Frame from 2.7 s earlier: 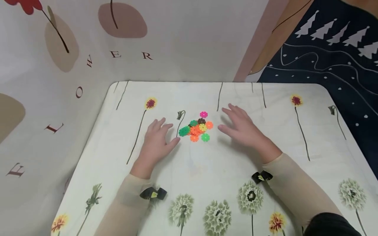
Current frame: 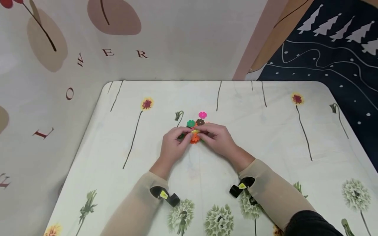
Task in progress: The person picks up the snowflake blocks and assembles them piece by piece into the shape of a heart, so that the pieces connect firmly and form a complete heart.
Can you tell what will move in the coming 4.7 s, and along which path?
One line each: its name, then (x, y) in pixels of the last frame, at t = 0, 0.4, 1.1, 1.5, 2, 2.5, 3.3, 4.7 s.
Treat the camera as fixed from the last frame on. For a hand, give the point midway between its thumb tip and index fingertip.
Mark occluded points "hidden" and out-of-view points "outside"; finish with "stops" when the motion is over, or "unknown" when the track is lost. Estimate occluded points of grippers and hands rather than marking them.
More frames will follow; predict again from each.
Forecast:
yellow snowflake block: (196, 131) (191, 129) (192, 130) (191, 129) (191, 130) (192, 131) (193, 131) (188, 129)
right hand: (191, 132) (195, 128) (197, 126) (197, 126) (195, 127) (196, 127) (196, 128) (204, 125)

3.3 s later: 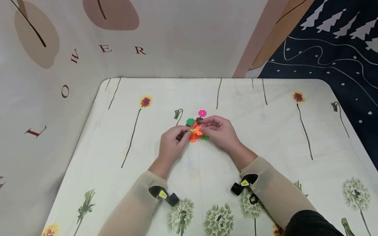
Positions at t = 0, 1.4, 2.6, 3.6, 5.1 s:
yellow snowflake block: (193, 130) (188, 128) (186, 127) (187, 128) (181, 131)
orange snowflake block: (198, 130) (195, 129) (193, 128) (194, 129) (188, 132)
orange snowflake block: hidden (208, 124) (201, 125) (199, 127) (195, 131)
right hand: (196, 127) (204, 123) (199, 124) (196, 127) (195, 126)

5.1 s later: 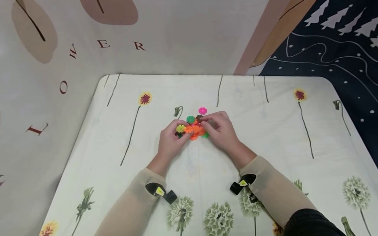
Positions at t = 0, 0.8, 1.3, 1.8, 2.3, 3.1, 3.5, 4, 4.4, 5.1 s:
yellow snowflake block: (181, 129) (179, 126) (179, 125) (178, 125) (179, 125) (179, 124) (180, 125) (181, 125) (184, 120) (192, 118)
right hand: (196, 124) (195, 129) (198, 124) (197, 125) (196, 128) (196, 126) (195, 125) (194, 127) (194, 132) (193, 133)

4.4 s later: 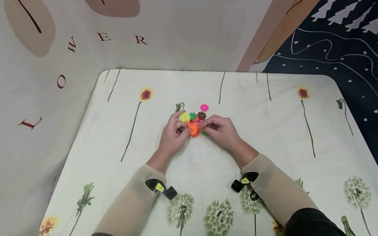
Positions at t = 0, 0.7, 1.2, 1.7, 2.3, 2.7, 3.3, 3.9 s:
yellow snowflake block: (185, 117) (194, 115) (194, 115) (193, 116) (190, 115) (190, 115) stops
left hand: (182, 120) (183, 125) (184, 126) (186, 129) (185, 125) stops
right hand: (195, 129) (195, 130) (196, 130) (197, 130) (200, 122) (197, 124) (196, 121) (199, 118)

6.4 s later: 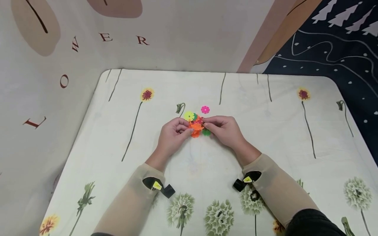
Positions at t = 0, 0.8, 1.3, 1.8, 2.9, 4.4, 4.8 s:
yellow snowflake block: (189, 116) (187, 119) (184, 132) hidden hidden hidden hidden
orange snowflake block: (192, 123) (191, 125) (191, 133) (191, 143) (189, 140) (188, 142) (188, 143)
orange snowflake block: (196, 127) (195, 127) (199, 137) (197, 141) (193, 139) stops
orange snowflake block: (200, 127) (201, 127) (200, 131) (198, 134) (193, 132) stops
brown snowflake block: (203, 123) (207, 120) (202, 123) (197, 128) (193, 125) stops

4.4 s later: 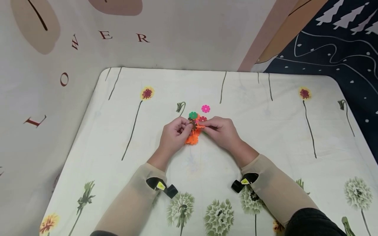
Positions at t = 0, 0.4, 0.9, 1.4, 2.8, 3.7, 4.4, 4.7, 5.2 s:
right hand: (194, 127) (195, 128) (194, 130) (194, 126) (201, 118) (200, 120) (199, 121) (200, 118) (198, 121)

